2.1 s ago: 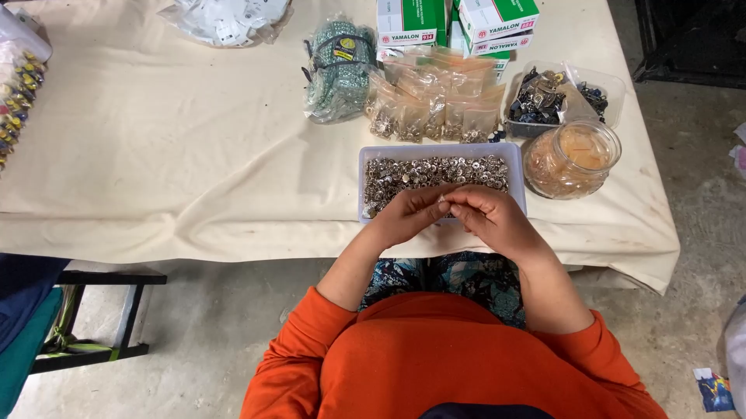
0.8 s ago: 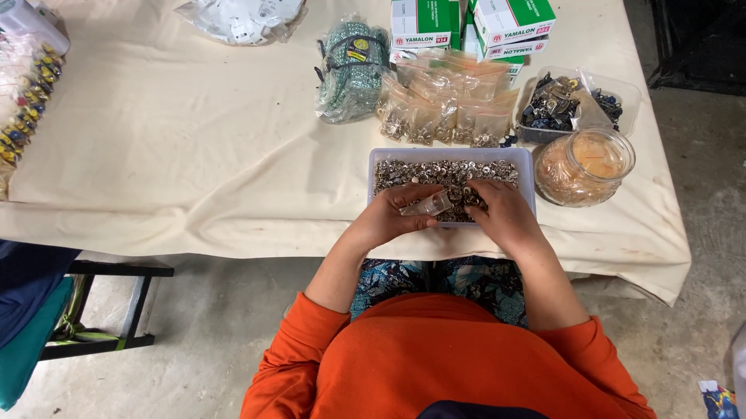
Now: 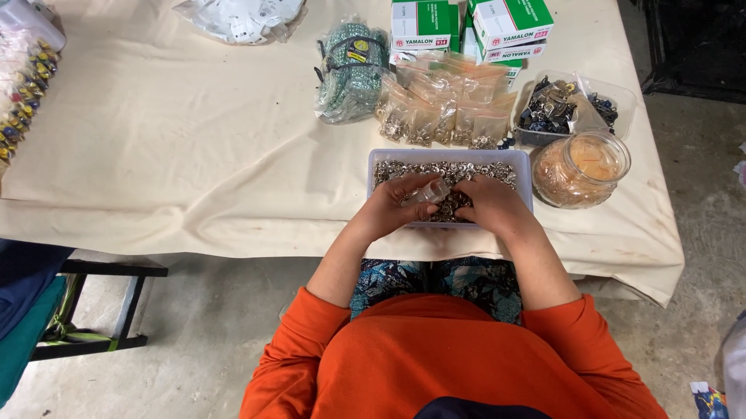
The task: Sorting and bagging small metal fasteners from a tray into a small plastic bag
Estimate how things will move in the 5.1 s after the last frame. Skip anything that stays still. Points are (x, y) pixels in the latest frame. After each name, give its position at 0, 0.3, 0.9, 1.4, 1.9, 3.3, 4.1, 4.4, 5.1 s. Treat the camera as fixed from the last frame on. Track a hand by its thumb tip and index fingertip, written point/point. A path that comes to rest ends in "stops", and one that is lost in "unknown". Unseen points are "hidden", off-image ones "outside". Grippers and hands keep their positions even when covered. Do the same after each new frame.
small clear plastic bag: (428, 192) (430, 188) (432, 183) (437, 183) (441, 183) (436, 180) (439, 184) stops
small metal fastener: hidden (458, 192) (462, 179) (470, 169) (460, 172) hidden hidden hidden hidden
left hand: (437, 211)/(438, 177) (443, 203)/(441, 166) (445, 192)/(442, 164) (451, 198)/(446, 164) (453, 199)/(451, 166) (447, 193)/(444, 162) (455, 197)/(452, 166) stops
right hand: (460, 211)/(457, 192) (461, 196)/(455, 192) (468, 183)/(463, 176) (478, 176)/(473, 167) (466, 173)/(457, 165) (476, 175)/(469, 170) (460, 177)/(453, 170) (463, 181)/(457, 174) (459, 176)/(449, 172)

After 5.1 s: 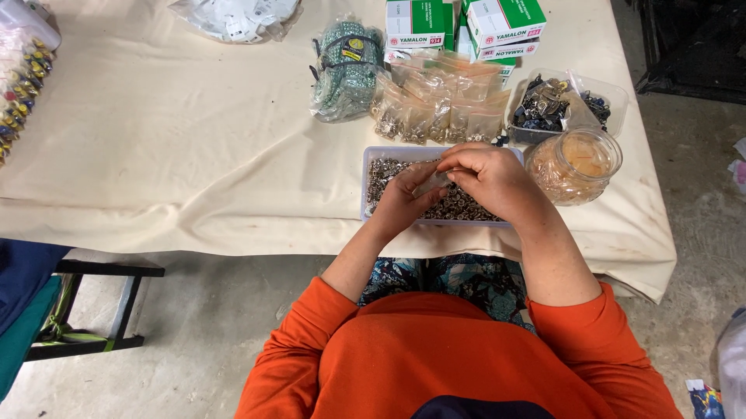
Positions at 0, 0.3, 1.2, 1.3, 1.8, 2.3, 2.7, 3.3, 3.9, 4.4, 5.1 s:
small clear plastic bag: (432, 183) (433, 176) (433, 177) (433, 178) (437, 179) (434, 182) (409, 157) (424, 173) (433, 181) stops
small metal fastener: hidden hidden hidden hidden hidden hidden hidden (458, 168) (443, 164) hidden hidden
left hand: (449, 192)/(447, 162) (443, 190)/(441, 160) (443, 192)/(442, 161) (444, 192)/(443, 162) (449, 194)/(448, 163) (447, 191)/(450, 161) (418, 169)/(413, 138) (431, 181)/(428, 152) (446, 193)/(445, 162) stops
right hand: (452, 172)/(442, 168) (488, 163)/(478, 164) (470, 175)/(468, 167) (471, 176)/(468, 166) (463, 172)/(461, 163) (451, 168)/(444, 167) (425, 212)/(410, 197) (461, 172)/(456, 169) (451, 171)/(447, 161) (464, 172)/(456, 165) (469, 172)/(467, 165)

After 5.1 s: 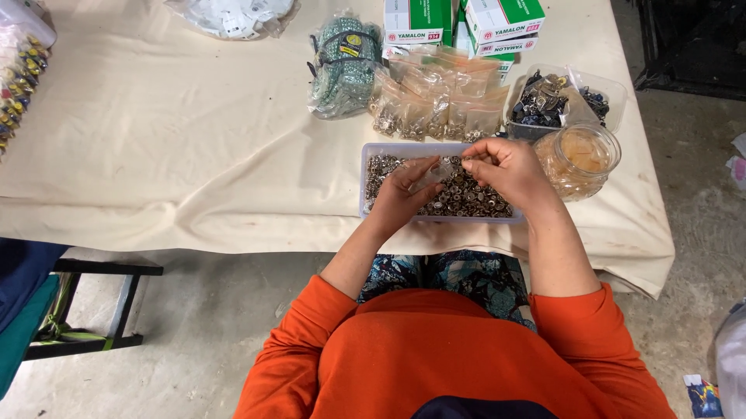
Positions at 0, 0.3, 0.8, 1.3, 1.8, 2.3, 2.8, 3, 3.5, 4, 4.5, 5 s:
small metal fastener: (463, 158) (447, 165) hidden hidden hidden hidden hidden hidden hidden hidden hidden hidden
right hand: (467, 168)/(465, 160) (450, 171)/(445, 160) (462, 165)/(450, 161) (461, 164)/(458, 164) (455, 169)/(453, 162) (446, 163)/(442, 160) (459, 192)/(455, 177) (459, 182)/(455, 180) (468, 170)/(464, 165) (464, 164)/(458, 159) (447, 167)/(440, 166) (463, 199)/(460, 186)

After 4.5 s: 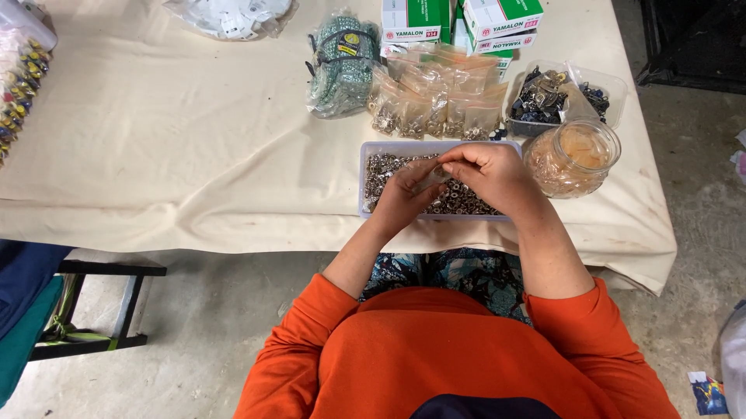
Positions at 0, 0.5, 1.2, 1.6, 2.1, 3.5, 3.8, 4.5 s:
small metal fastener: hidden hidden (471, 153) (452, 159) hidden hidden hidden hidden
right hand: (445, 165)/(438, 164) (462, 197)/(459, 184) (475, 161)/(471, 149) (459, 167)/(453, 157) (452, 170)/(443, 158) (457, 209)/(452, 176) (458, 182)/(454, 175) (464, 164)/(456, 153)

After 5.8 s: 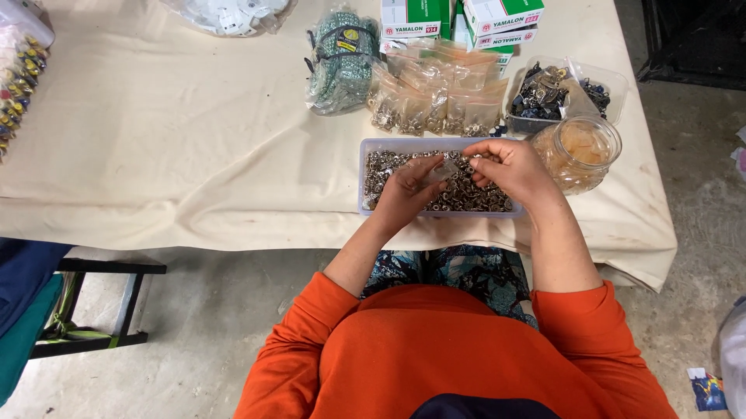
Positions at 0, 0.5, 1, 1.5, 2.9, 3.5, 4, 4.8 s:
small metal fastener: (466, 157) (455, 158) (452, 165) hidden hidden hidden hidden hidden
right hand: (475, 164)/(466, 153) (465, 163)/(455, 153) (462, 166)/(449, 157) (466, 167)/(456, 159) (466, 165)/(457, 157) (477, 181)/(471, 172) (455, 200)/(450, 189) (463, 169)/(454, 155)

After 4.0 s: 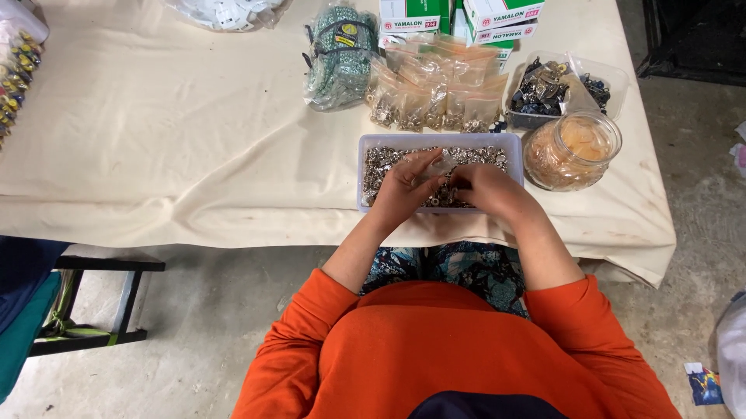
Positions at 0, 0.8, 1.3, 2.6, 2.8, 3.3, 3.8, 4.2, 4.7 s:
right hand: (454, 197)/(449, 185) (462, 166)/(453, 151) (461, 161)/(454, 154) (468, 169)/(459, 163) (472, 161)/(465, 153) (460, 156)/(450, 146) (456, 160)/(441, 150) (443, 200)/(440, 187) (471, 159)/(465, 148)

